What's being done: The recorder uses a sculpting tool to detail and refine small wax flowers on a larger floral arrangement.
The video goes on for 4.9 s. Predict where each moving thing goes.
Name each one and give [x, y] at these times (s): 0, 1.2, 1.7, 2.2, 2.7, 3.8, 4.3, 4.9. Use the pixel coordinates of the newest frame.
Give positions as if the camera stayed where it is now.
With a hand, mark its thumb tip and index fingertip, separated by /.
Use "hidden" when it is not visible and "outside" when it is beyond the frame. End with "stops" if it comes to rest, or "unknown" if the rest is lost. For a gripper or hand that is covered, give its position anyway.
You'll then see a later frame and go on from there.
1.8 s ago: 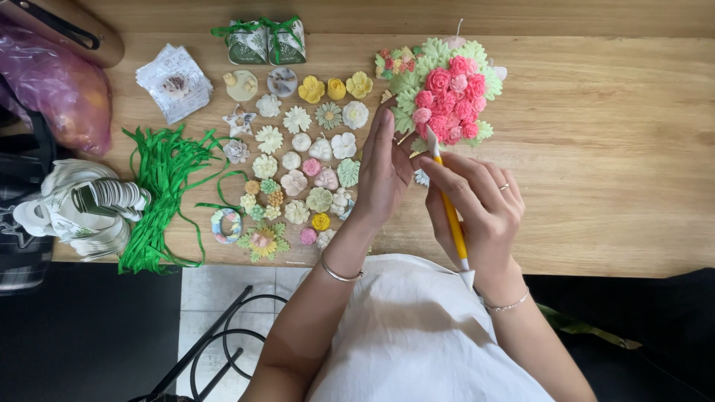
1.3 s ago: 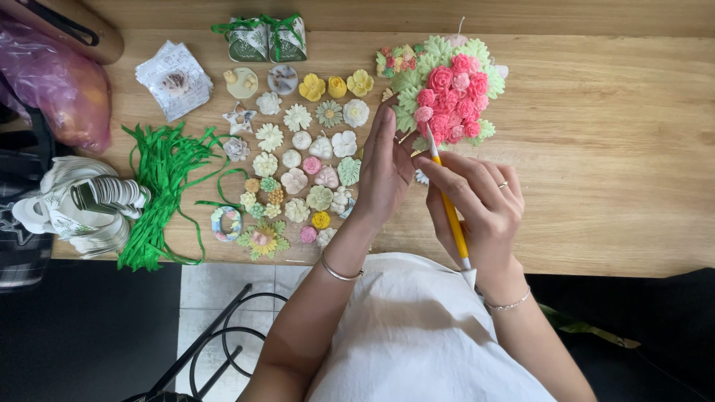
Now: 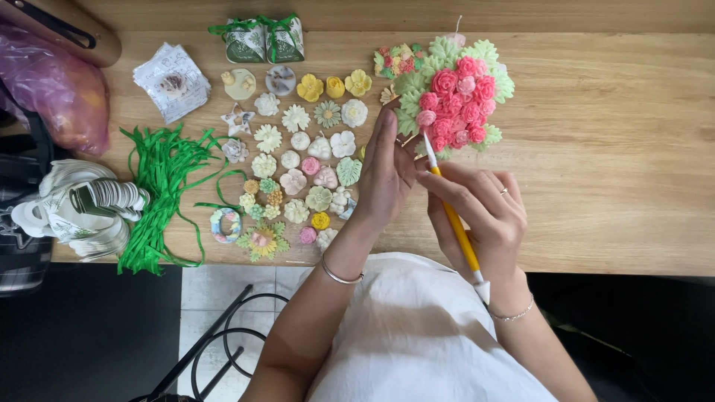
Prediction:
yellow sculpting tool with white tips: [456, 221] [455, 217] [456, 226] [455, 220] [450, 215] [451, 234] [504, 205] [491, 200]
right hand: [433, 191]/[422, 173] [434, 186]/[424, 168] [432, 194]/[425, 176] [435, 184]/[425, 164] [431, 182]/[420, 163] [430, 201]/[421, 184] [487, 166]/[498, 168] [467, 162]/[478, 161]

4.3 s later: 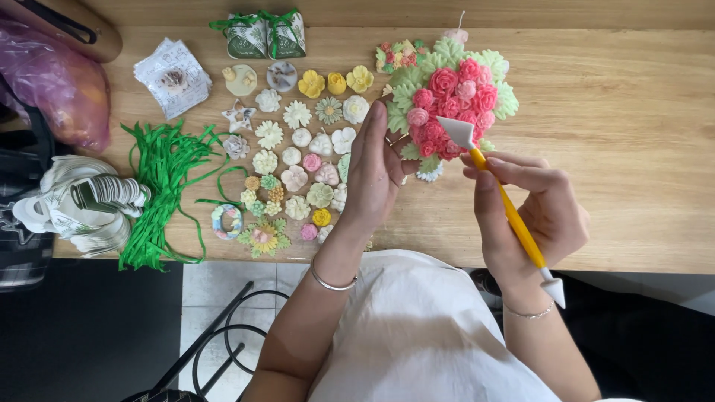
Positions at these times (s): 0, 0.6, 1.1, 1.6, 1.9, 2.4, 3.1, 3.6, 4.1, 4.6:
yellow sculpting tool with white tips: [507, 208] [493, 202] [509, 193] [504, 196] [494, 198] [482, 204] [489, 201] [484, 204] [484, 203] [469, 205]
left hand: [373, 110]/[406, 91] [380, 117]/[412, 100] [382, 115]/[412, 100] [380, 113]/[411, 98] [384, 116]/[414, 99] [434, 136]/[420, 103] [432, 134]/[415, 100] [431, 136]/[412, 105] stops
right hand: [490, 168]/[501, 170] [469, 163]/[481, 162] [484, 157]/[491, 160] [483, 158]/[492, 166] [476, 158]/[487, 164] [463, 163]/[475, 164] [469, 163]/[481, 165] [464, 162]/[476, 163] [466, 163]/[477, 167] [456, 163]/[463, 164]

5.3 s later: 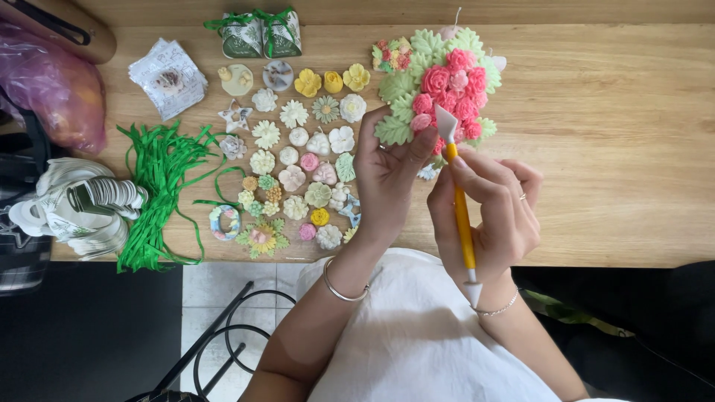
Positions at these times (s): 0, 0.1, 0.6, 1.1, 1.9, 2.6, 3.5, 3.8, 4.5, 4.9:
pink wax rose arrangement with green leaves: [441, 92] [438, 90] [430, 88] [445, 113] [436, 117] [430, 112] stops
yellow sculpting tool with white tips: [460, 203] [457, 201] [477, 209] [550, 163] [579, 148] [532, 184] [498, 189] stops
left hand: [428, 136]/[406, 110] [428, 138]/[407, 109] [427, 134]/[407, 110] [438, 128]/[419, 101] [445, 136]/[437, 114] [447, 134]/[418, 105] [442, 135]/[414, 91] [440, 134]/[413, 92] stops
right hand: [446, 166]/[458, 167] [440, 166]/[452, 165] [451, 171]/[466, 167] [498, 111]/[516, 100] [500, 118]/[519, 110] [470, 138]/[484, 132] [459, 135]/[464, 132] [465, 135]/[471, 132] [457, 134]/[462, 131] [460, 135]/[465, 132]

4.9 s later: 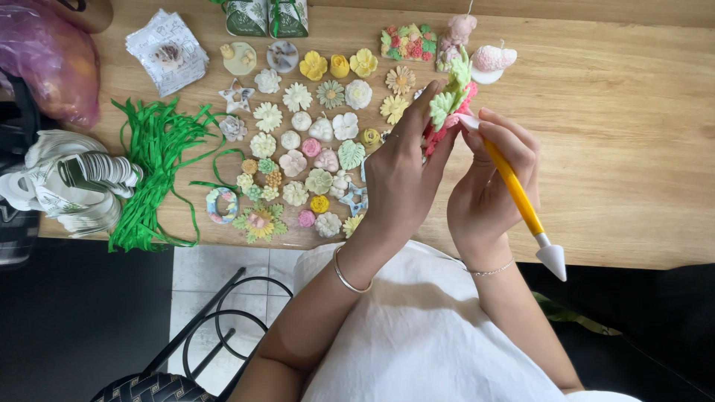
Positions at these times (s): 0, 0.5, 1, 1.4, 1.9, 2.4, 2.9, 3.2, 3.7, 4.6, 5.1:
pink wax rose arrangement with green leaves: [450, 103] [451, 105] [451, 104] [450, 106] [451, 104] [447, 103] [447, 104] [447, 103] [442, 101] [436, 99] [435, 99]
yellow sculpting tool with white tips: [513, 184] [507, 186] [515, 184] [516, 183] [514, 181] [518, 177] [529, 173] [528, 173] [610, 169] [478, 213] [462, 210]
left hand: [453, 125]/[433, 80] [454, 128]/[433, 83] [453, 127]/[433, 84] [451, 128]/[429, 85] [452, 128]/[429, 87] [448, 129]/[426, 85] [450, 129]/[427, 87] [451, 126]/[426, 88] [457, 126]/[423, 111] [444, 128]/[412, 101] [439, 131]/[411, 97]
right hand: [478, 131]/[485, 128] [479, 135]/[484, 128] [481, 132]/[488, 126] [477, 135]/[484, 129] [477, 133]/[483, 126] [478, 132]/[482, 125] [482, 132]/[483, 121] [481, 129]/[485, 123] [537, 124]/[546, 125] [456, 149]/[464, 140] [452, 151]/[449, 135]

